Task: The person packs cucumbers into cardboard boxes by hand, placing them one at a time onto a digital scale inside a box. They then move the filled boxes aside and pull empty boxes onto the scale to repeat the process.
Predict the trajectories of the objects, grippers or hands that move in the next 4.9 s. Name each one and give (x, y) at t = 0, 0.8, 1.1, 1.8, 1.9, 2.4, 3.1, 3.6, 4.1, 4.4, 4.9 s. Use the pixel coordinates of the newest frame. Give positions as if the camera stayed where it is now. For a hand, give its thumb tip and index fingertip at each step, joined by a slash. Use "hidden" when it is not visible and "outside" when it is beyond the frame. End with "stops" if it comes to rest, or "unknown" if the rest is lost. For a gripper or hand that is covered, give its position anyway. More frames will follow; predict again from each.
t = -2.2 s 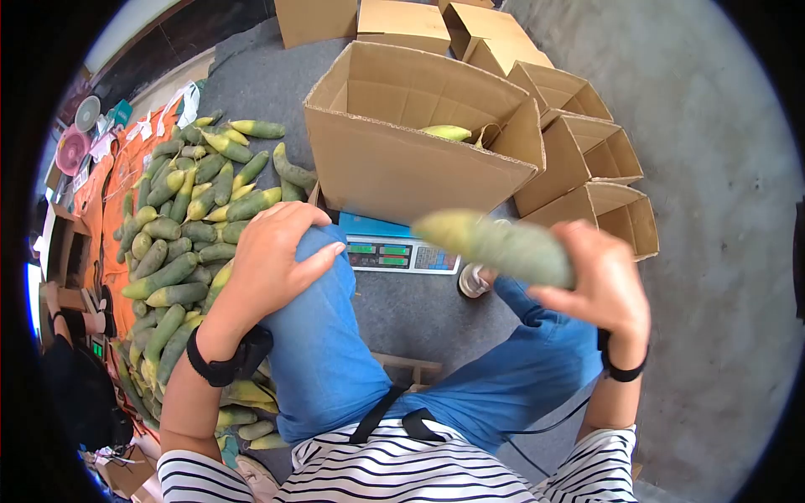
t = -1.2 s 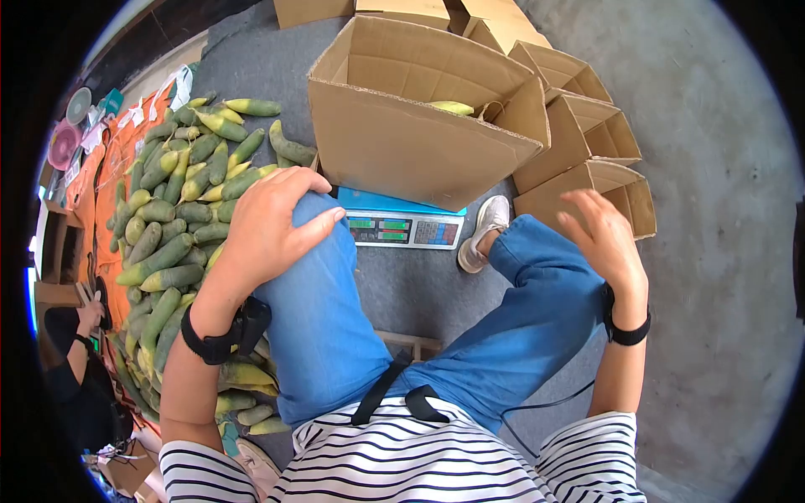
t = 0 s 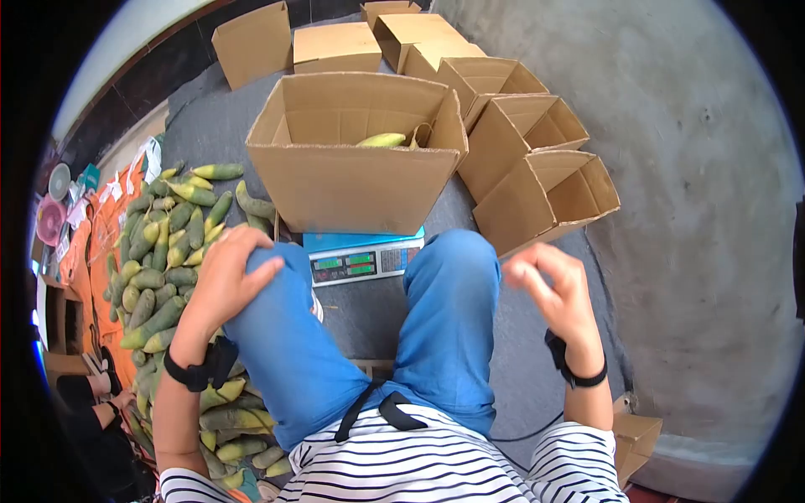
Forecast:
open cardboard box: (356, 151) (359, 145) (357, 147) (363, 151) (363, 151) (518, 248) (565, 388) stops
open cardboard box: (543, 201) (543, 201) (543, 201) (543, 201) (543, 201) (543, 201) (543, 201) (541, 185) (511, 226) (478, 185) (287, 161)
left hand: (274, 263)/(264, 245) (260, 111)/(240, 117) (260, 135)/(243, 148) (263, 136)/(259, 148) (263, 134)/(261, 147) (453, 195)/(440, 201) (468, 173)/(448, 180) (399, 150)/(378, 156) (399, 163)/(378, 162) (396, 140)/(378, 141) (358, 104)/(336, 99)
right hand: (512, 270)/(512, 270) (524, 144)/(523, 186) (446, 119)/(475, 134) (452, 134)/(462, 144) (454, 137)/(464, 146) (596, 307)/(593, 319) (658, 366)/(660, 362) (559, 228)/(560, 226) (549, 283)/(558, 282) (557, 236)/(567, 236) (407, 166)/(402, 156)

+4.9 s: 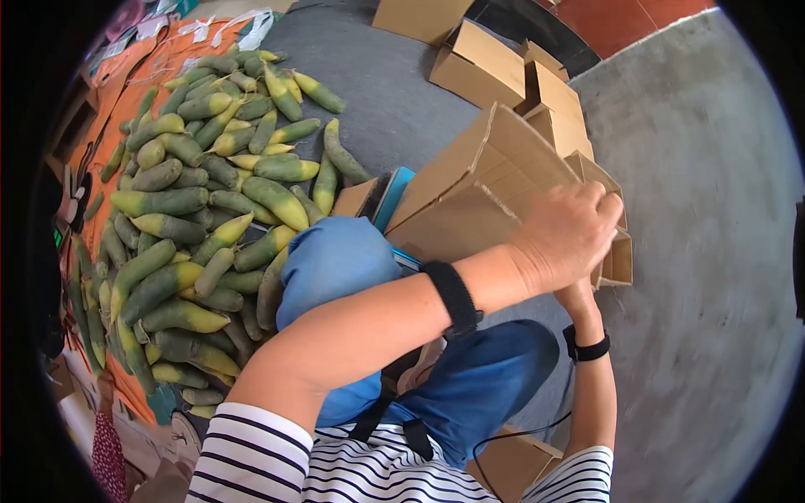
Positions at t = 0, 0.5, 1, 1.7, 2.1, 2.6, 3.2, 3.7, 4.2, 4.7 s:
open cardboard box: (484, 189) (473, 190) (530, 219) (530, 226) (539, 230) (547, 239) (535, 228) (546, 238) (549, 246) (543, 234)
green-yellow cucumber: hidden hidden hidden (222, 262) (378, 169) (488, 209) hidden hidden hidden hidden
green-yellow cucumber: hidden hidden hidden hidden hidden hidden (279, 264) (284, 184) (554, 186) hidden
left hand: (609, 232)/(603, 214) (616, 231)/(608, 216) (416, 41)/(410, 28) (222, 274)/(211, 267) (380, 191)/(372, 146) (492, 206)/(497, 187) (283, 285)/(266, 271) (293, 224)/(276, 203) (533, 212)/(532, 177) (297, 207)/(286, 199)
right hand: (547, 257)/(548, 246) (531, 257)/(535, 241) (533, 246)/(546, 232) (533, 259)/(542, 249) (527, 261)/(541, 254) (527, 264)/(540, 261) (528, 261)/(540, 259) (525, 260)/(540, 260) (525, 263)/(536, 258) (528, 265)/(542, 267)

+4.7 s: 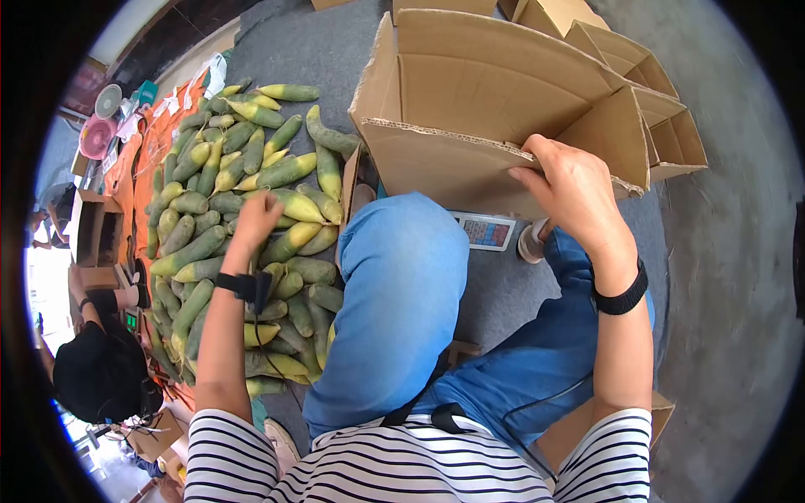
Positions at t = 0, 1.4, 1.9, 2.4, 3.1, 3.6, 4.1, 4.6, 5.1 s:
open cardboard box: (491, 116) (530, 125) (537, 126) (496, 116) (479, 107) (516, 120) (529, 129) (500, 113) (480, 99)
green-yellow cucumber with curly stem: hidden (174, 127) (323, 111) (448, 125) stops
green-yellow cucumber: hidden (275, 234) (275, 234) (275, 234) (290, 224) (217, 159) (508, 143) stops
left hand: (281, 207)/(272, 204) (213, 160)/(196, 126) (434, 61)/(428, 36) (265, 235)/(253, 227) (293, 244)/(279, 225) (217, 177)/(187, 155) (400, 91)/(380, 59) (312, 254)/(302, 238) (300, 213)/(307, 197)

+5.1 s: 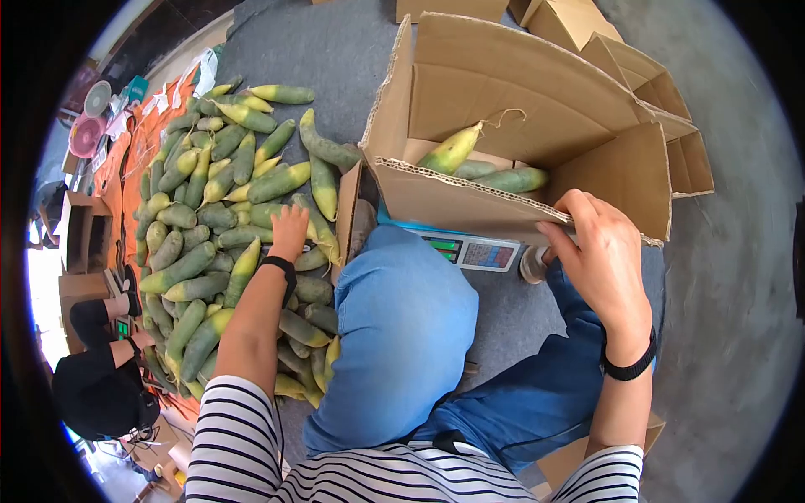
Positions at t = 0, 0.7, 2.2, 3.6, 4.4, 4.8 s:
open cardboard box: (509, 138) (546, 171) (526, 148) (541, 181) (515, 190) (540, 178)
thick green-yellow cucumber: (279, 218) (224, 187) (521, 149) (521, 149) hidden hidden
long green-yellow cucumber: (317, 226) (317, 226) (312, 227) (496, 153) (550, 157) (535, 153)
green-yellow cucumber: hidden (323, 365) (323, 365) (323, 365) (307, 371) outside
left hand: (294, 230)/(302, 213) (190, 231)/(180, 205) (325, 254)/(323, 230) (279, 309)/(264, 297) (298, 357)/(285, 335) (228, 272)/(206, 226)
right hand: (549, 226)/(574, 220) (547, 228)/(571, 223) (548, 218)/(576, 214) (551, 227)/(581, 225) (589, 175)/(584, 187) (588, 181)/(584, 202)

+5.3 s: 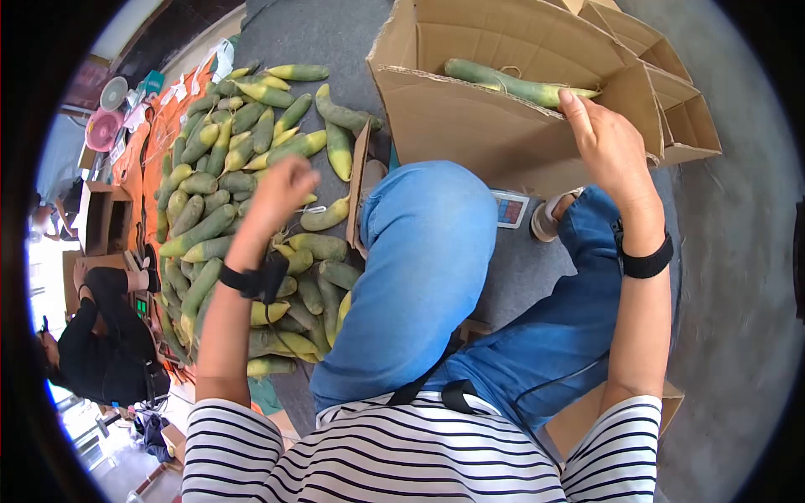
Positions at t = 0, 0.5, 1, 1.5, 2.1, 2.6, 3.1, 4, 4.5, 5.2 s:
open cardboard box: (506, 94) (489, 92) (509, 81) (542, 92) (562, 99) (565, 124) (565, 124) (501, 105) (498, 100) (523, 95)
long green-yellow cucumber: (518, 86) (534, 88) stops
green-yellow cucumber: (341, 274) (351, 278) (332, 290) (241, 183) hidden hidden hidden hidden hidden hidden
green-yellow cucumber: (270, 288) (270, 288) (270, 288) (270, 288) (270, 288) (270, 288) (270, 288) (270, 288) (267, 286) outside
left hand: (315, 180)/(307, 172) (334, 281)/(334, 263) (332, 310)/(326, 286) (169, 216)/(159, 197) (442, 177)/(435, 128) (426, 247)/(430, 172) (414, 247)/(414, 171) (270, 289)/(263, 274) (283, 291)/(281, 276) (238, 34)/(248, 20)
right hand: (565, 94)/(569, 120) (564, 88)/(561, 109) (567, 93)/(564, 107) (566, 98)/(569, 127) (570, 99)/(572, 136) (605, 86)/(611, 88) (600, 103)/(601, 106) (557, 115)/(583, 125) (552, 110)/(575, 115) (558, 122)/(582, 131)

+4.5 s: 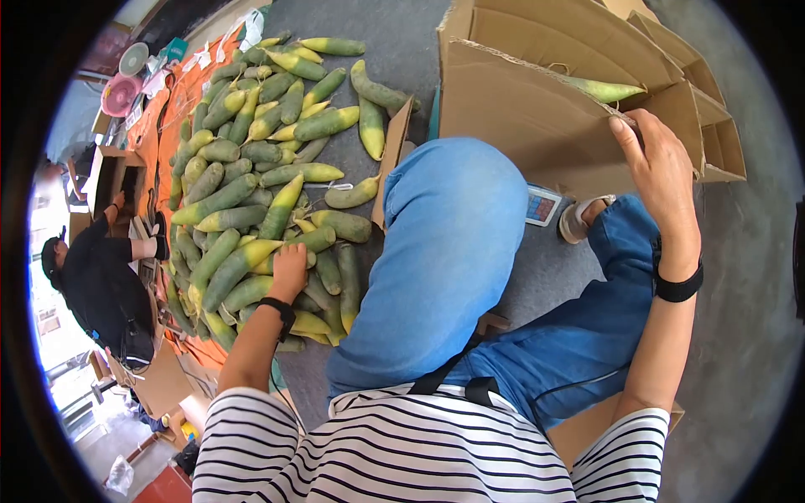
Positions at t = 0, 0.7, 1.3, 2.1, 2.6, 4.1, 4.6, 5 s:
open cardboard box: (560, 98) (583, 97) (573, 99) stops
green-yellow cucumber: (284, 262) outside hidden hidden hidden hidden hidden hidden
green-yellow cucumber: hidden hidden hidden hidden hidden (238, 225) outside hidden
left hand: (301, 268)/(300, 252) outside (471, 262)/(500, 185) (446, 260)/(458, 182) (367, 269)/(347, 190) (251, 244)/(225, 220) unknown
right hand: (617, 118)/(633, 127) (621, 131)/(639, 143) (612, 140)/(630, 143) (651, 297)/(669, 275) (656, 296)/(667, 279) stops

